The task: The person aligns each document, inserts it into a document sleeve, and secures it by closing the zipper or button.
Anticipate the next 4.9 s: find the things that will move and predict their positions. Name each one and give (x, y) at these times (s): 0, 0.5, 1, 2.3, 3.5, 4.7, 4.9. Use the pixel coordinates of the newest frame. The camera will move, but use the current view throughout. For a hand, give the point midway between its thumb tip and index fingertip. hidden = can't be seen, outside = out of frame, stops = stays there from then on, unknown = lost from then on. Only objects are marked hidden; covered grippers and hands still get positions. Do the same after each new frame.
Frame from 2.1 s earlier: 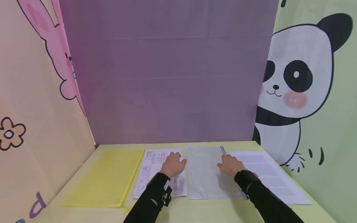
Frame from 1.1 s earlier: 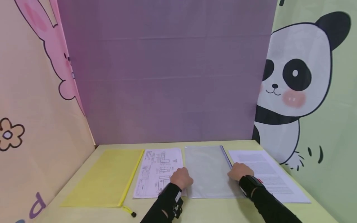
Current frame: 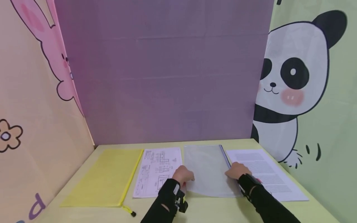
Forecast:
clear document sleeve with blue zipper: (208, 170) (207, 170) (202, 168) (184, 170) (180, 171) stops
left hand: (192, 179) (188, 172) (181, 165) (159, 167) (174, 181) unknown
right hand: (232, 173) (230, 173) (221, 175) (201, 194) (192, 203) (189, 206) (190, 206)

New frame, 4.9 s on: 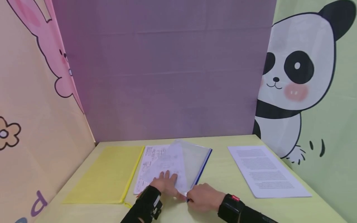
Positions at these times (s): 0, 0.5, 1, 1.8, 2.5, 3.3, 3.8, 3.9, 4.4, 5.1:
right hand: (192, 203) (193, 201) (193, 200) (194, 197) (196, 192) (199, 187) (200, 184) (200, 183) (201, 184) (203, 180)

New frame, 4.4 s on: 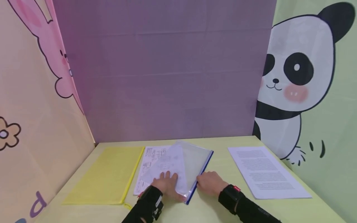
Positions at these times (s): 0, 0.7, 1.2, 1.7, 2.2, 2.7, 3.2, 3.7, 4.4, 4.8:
right hand: (201, 184) (203, 181) (204, 182) (207, 180) (208, 181) (210, 180) (210, 181) (213, 180) (214, 178) (215, 177)

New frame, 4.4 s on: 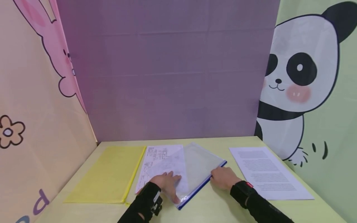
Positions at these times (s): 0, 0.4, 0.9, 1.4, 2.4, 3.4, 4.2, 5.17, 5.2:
right hand: (215, 178) (216, 177) (217, 176) (219, 175) (220, 173) (223, 171) (225, 169) (227, 167) (227, 167)

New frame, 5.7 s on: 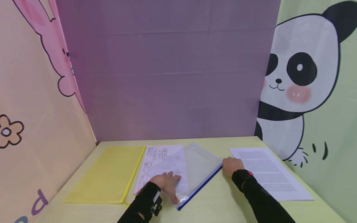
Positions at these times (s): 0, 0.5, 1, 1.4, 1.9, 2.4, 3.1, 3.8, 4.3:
right hand: (228, 166) (228, 165) (229, 164) (229, 165) (227, 167) (216, 169) (193, 186) (199, 185) (206, 179)

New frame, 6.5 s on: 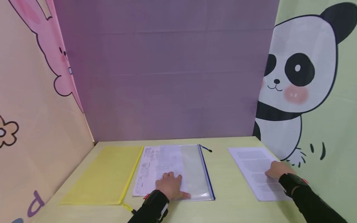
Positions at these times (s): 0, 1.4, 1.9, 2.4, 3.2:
left hand: (185, 188) (185, 188) (185, 187) (186, 184) (204, 183)

